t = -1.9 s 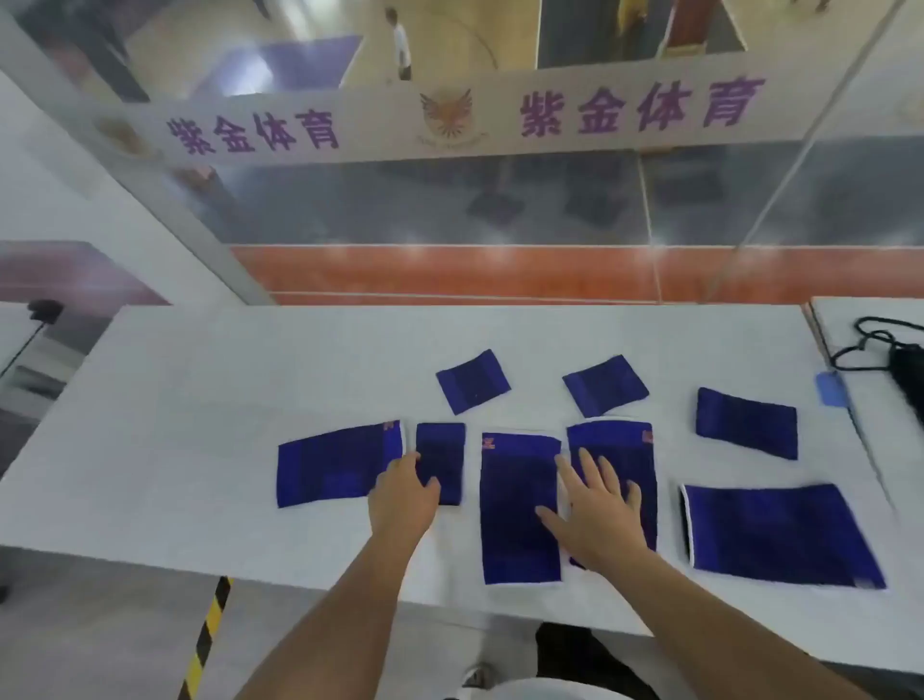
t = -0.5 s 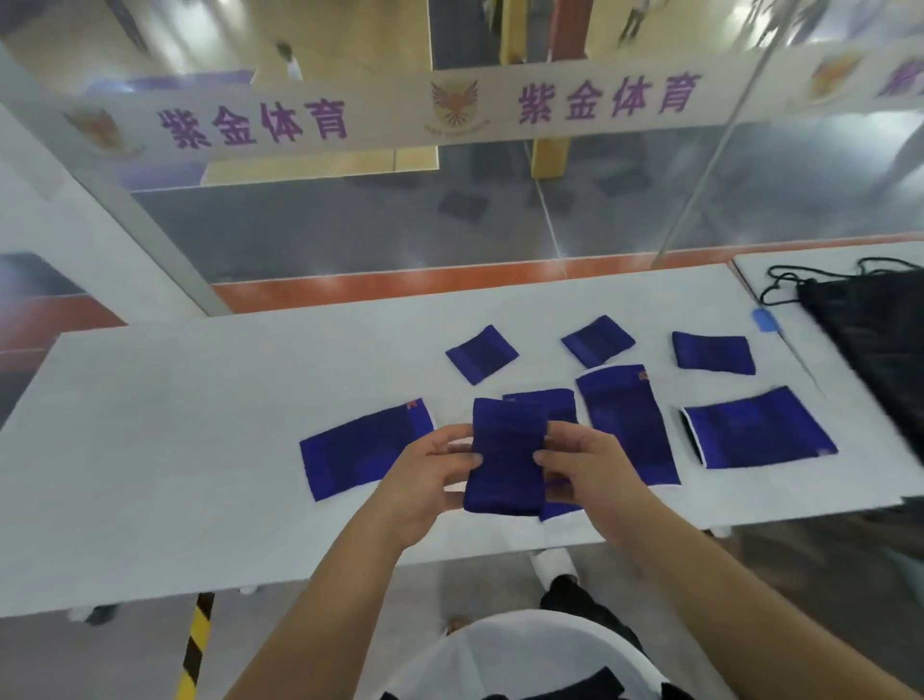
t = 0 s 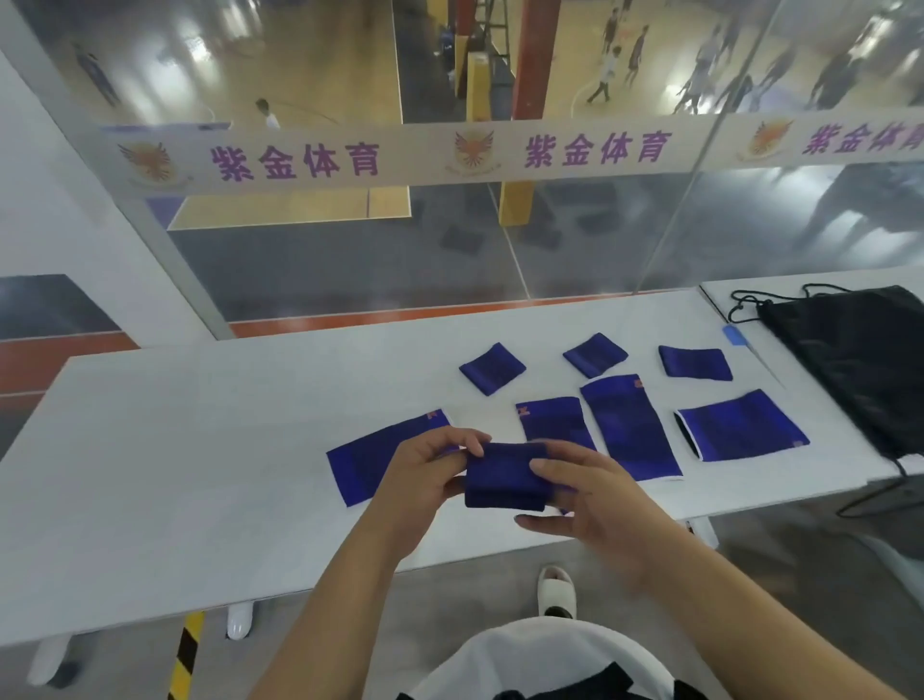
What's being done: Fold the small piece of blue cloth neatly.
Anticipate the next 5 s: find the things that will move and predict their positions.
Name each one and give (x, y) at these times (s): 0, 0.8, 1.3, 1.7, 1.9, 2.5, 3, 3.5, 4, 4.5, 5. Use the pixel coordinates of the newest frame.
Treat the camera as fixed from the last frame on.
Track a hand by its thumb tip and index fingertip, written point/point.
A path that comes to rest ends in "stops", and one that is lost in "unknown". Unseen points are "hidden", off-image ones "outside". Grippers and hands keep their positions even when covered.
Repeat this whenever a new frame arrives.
small blue cloth: (507, 476) (465, 527) (494, 507) stops
small blue cloth: (492, 368) (492, 368) (492, 368) (492, 368) (492, 368) (498, 368) (491, 376) (521, 456) (503, 509) (519, 558) (496, 534)
left hand: (467, 455)/(485, 457) (452, 516)/(453, 507) (481, 516)/(482, 492) (480, 528)/(473, 504) (485, 511)/(478, 484) (493, 370)/(483, 358) (481, 371)/(482, 364) (499, 456)/(509, 434) (479, 509)/(480, 477) (504, 554)/(498, 528) (489, 529)/(480, 501)
right hand: (528, 469)/(525, 446) (478, 522)/(475, 504) (504, 498)/(511, 472) (506, 517)/(498, 498) (505, 508)/(494, 486) (574, 487)/(564, 453) (577, 486)/(566, 454) (546, 450)/(530, 428) (515, 505)/(513, 477) (528, 540)/(526, 531) (507, 521)/(508, 500)

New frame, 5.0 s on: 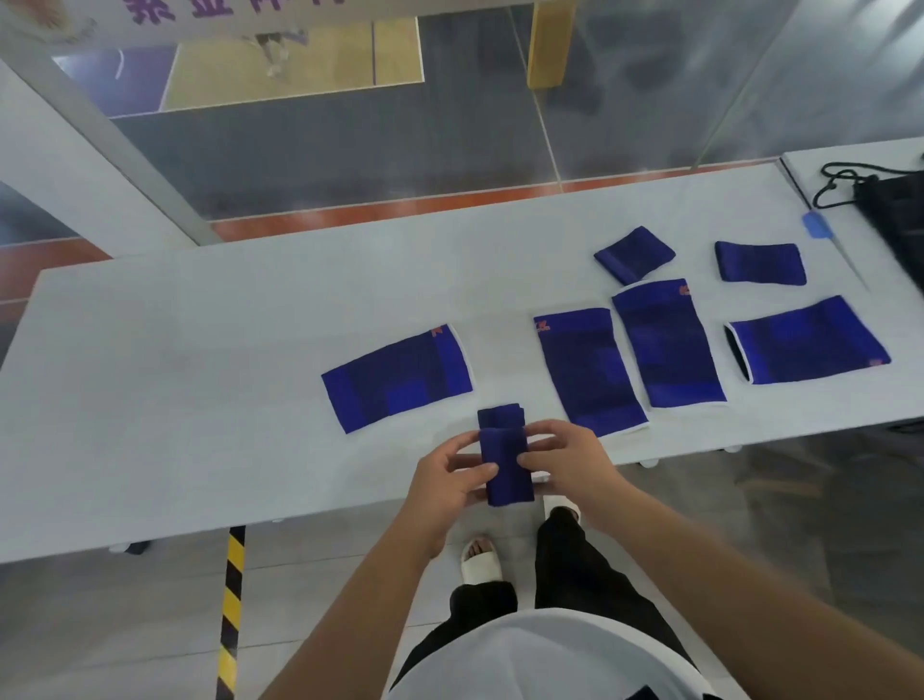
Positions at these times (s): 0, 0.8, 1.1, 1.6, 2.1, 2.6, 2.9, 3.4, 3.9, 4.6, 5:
small blue cloth: (505, 466) (501, 432) stops
small blue cloth: (634, 254) (634, 254) (634, 254) (634, 254) (634, 254) (634, 254) (634, 254) (645, 253) (656, 207) (670, 291) (631, 328)
left hand: (496, 466)/(487, 435) (489, 423)/(482, 400) (496, 445)/(492, 405) (498, 447)/(493, 405) (538, 399)/(525, 346) (660, 333)/(656, 284) (646, 274)/(625, 245) (645, 251)/(627, 231) (650, 199)/(648, 188) (635, 304)/(642, 279) (598, 338)/(604, 306)
right hand: (517, 458)/(519, 434) (514, 426)/(509, 405) (513, 445)/(507, 422) (517, 444)/(508, 418) (608, 424)/(614, 374) (762, 360)/(768, 327) (770, 322)/(771, 297) (768, 323)/(766, 296) (765, 276)/(758, 267) (709, 272)/(689, 267) (667, 326)/(650, 301)

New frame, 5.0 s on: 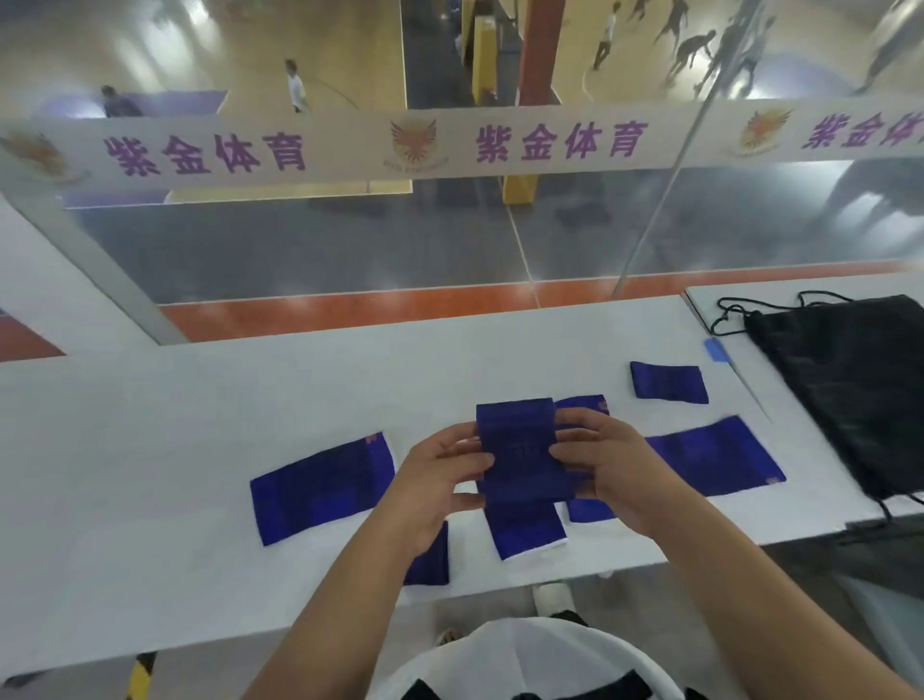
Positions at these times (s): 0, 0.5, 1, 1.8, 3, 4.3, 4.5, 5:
small blue cloth: (523, 453) (513, 454) (474, 498) (449, 606) (425, 547) stops
left hand: (492, 462)/(500, 431) (448, 426)/(480, 423) (471, 476)/(472, 447) (423, 596)/(424, 581) (418, 556)/(420, 514) (466, 504)/(459, 445) (536, 471)/(527, 417) (640, 404)/(630, 365)
right hand: (553, 452)/(538, 428) (547, 443)/(525, 419) (495, 493)/(469, 428) (464, 596)/(460, 576) (422, 561)/(430, 533) (567, 533)/(587, 491) (625, 500)/(645, 465) (685, 416)/(688, 388)

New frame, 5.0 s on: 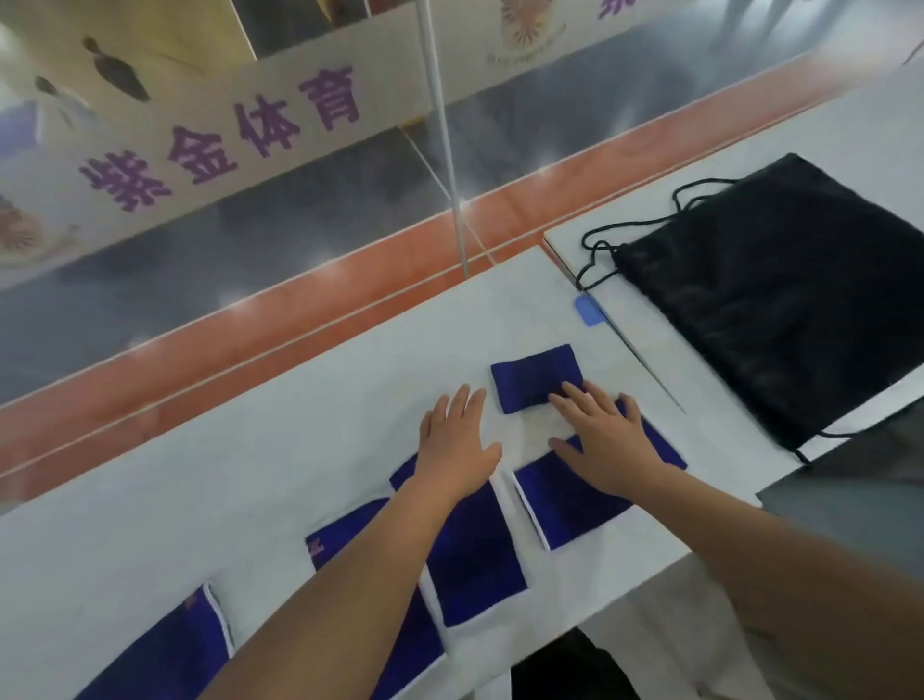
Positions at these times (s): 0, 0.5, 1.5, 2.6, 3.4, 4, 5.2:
small blue cloth: (537, 378) (545, 372) (466, 483) (358, 628) outside outside outside
left hand: (496, 439)/(478, 386) (518, 369)/(509, 362) (436, 502)/(441, 469) (338, 648)/(306, 596) outside outside outside/(249, 697)
right hand: (552, 436)/(553, 391) (557, 416)/(555, 382) (492, 473)/(450, 442) (374, 623)/(342, 608) outside outside outside

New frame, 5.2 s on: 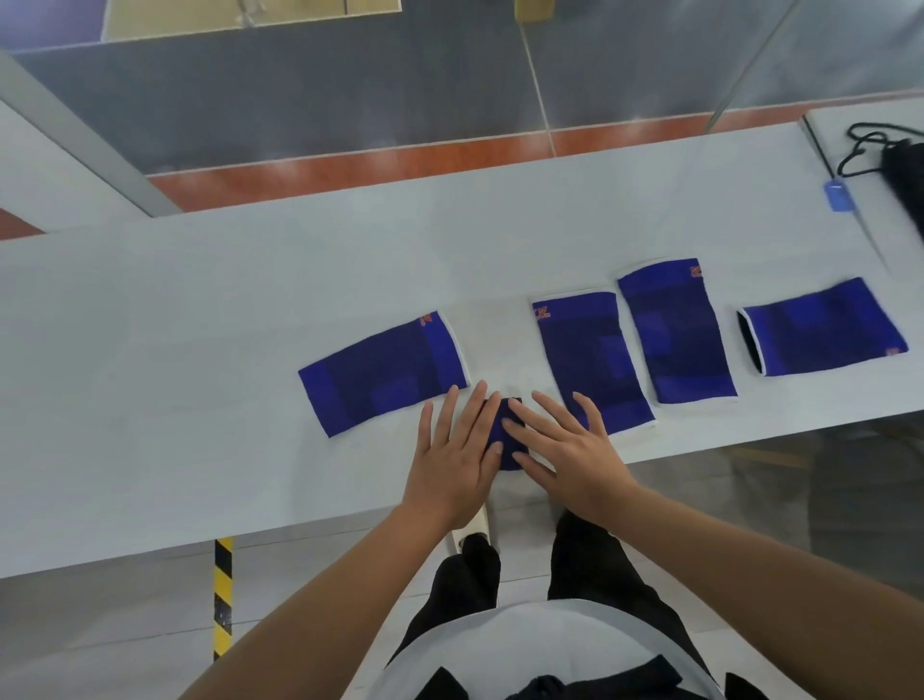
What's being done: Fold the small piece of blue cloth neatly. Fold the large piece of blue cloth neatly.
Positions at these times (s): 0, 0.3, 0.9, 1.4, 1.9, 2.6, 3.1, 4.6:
left hand: (497, 441)/(489, 398) (521, 446)/(504, 374) (709, 398)/(692, 339) (842, 349)/(824, 300) (833, 337)/(812, 297) (789, 317)/(767, 270) (793, 305)/(771, 286) (844, 348)/(819, 302)
right hand: (518, 453)/(507, 429) (539, 455)/(530, 409) (818, 424)/(830, 387) (869, 362)/(853, 322) (878, 347)/(853, 314) (862, 379)/(827, 343) (835, 365)/(802, 333) (877, 378)/(859, 333)

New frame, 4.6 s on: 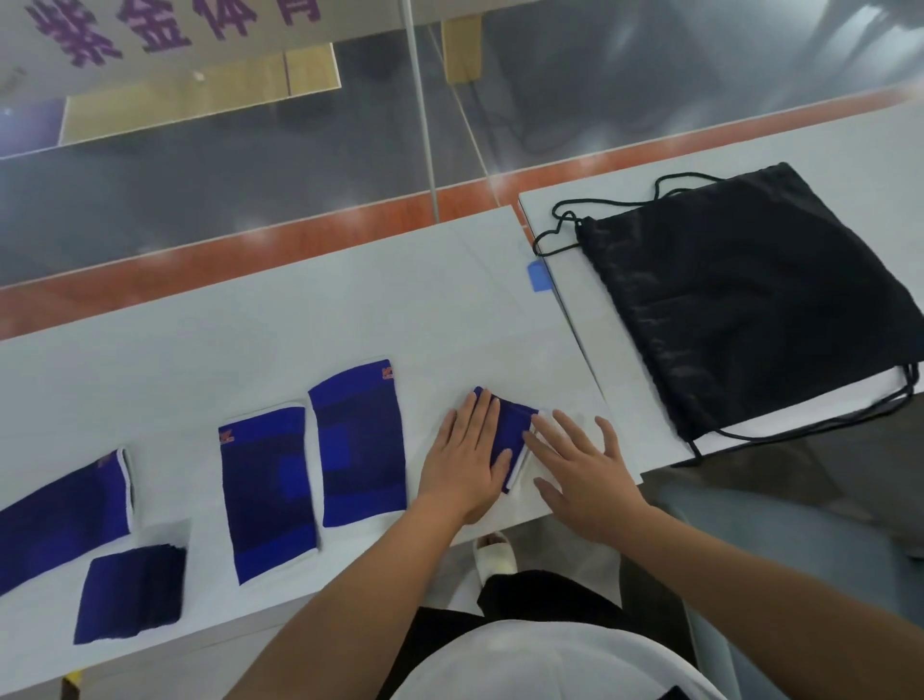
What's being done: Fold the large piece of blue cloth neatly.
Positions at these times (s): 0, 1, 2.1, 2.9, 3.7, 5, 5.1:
large blue cloth with white trim: (500, 433) (484, 431) (490, 411) stops
large blue cloth with white trim: (360, 443) (360, 443) (360, 443) (360, 443) (354, 450) (394, 476) (394, 475)
left hand: (504, 445)/(488, 396) (390, 490)/(361, 442) (339, 429)/(329, 387) (367, 378)/(364, 332) (331, 419)/(334, 409) (387, 483)/(395, 428) (388, 485)/(395, 429)
right hand: (533, 474)/(525, 425) (476, 470)/(473, 419) (348, 554)/(369, 506) (310, 559)/(343, 503) (315, 493)/(345, 439) (385, 555)/(403, 492) (388, 558)/(403, 493)

